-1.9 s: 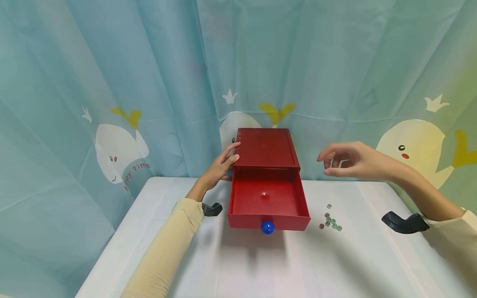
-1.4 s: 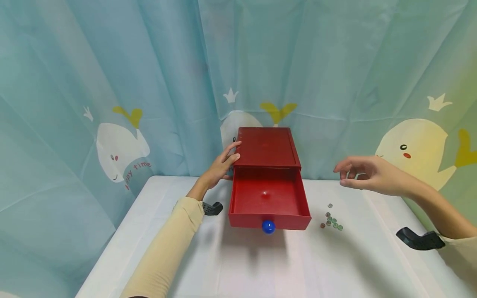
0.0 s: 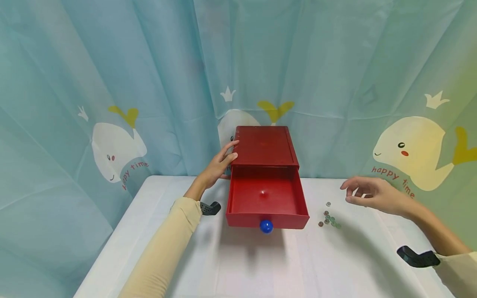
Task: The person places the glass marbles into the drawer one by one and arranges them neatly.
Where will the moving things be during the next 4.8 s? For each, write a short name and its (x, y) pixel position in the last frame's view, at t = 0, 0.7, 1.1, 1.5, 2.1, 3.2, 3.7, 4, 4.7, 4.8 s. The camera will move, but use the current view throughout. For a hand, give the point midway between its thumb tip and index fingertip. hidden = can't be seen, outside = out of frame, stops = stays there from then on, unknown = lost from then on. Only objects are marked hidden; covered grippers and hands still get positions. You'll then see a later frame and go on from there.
right hand: (347, 197) (340, 207) (340, 210) (340, 218) (339, 226) stops

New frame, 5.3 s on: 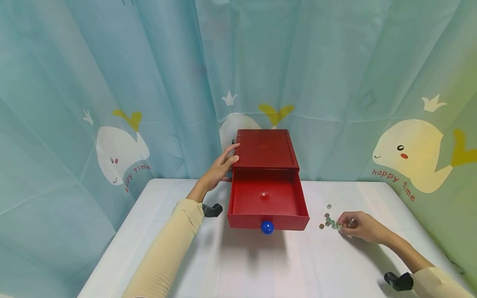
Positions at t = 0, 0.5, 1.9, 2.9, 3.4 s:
green glass marble: (338, 227) (342, 219) (352, 179) (345, 167) (330, 162)
right hand: (341, 230) (344, 222) (354, 184) (347, 171) (332, 166)

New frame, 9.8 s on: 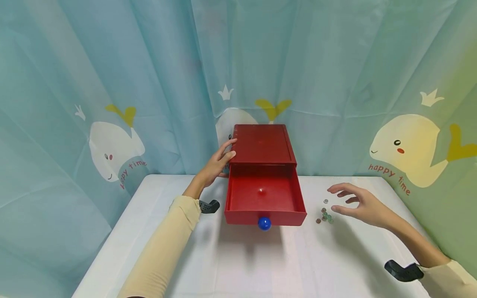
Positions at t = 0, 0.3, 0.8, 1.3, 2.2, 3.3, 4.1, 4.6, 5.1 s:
green glass marble: (331, 221) (331, 221) (331, 221) (331, 220) (333, 219) (335, 216) (337, 200) (333, 186) (326, 174)
right hand: (331, 201) (332, 210) (332, 220) (333, 222) (334, 222) (338, 218) (338, 202) (334, 190) (328, 177)

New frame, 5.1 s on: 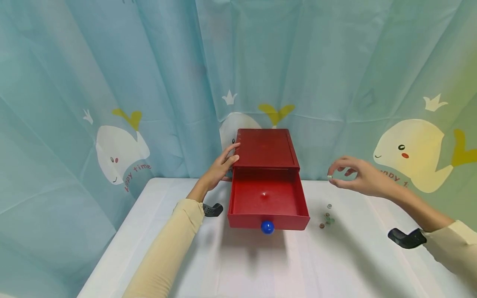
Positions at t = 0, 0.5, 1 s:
green glass marble: (329, 177) (313, 164) (288, 162)
right hand: (331, 181) (316, 168) (290, 163)

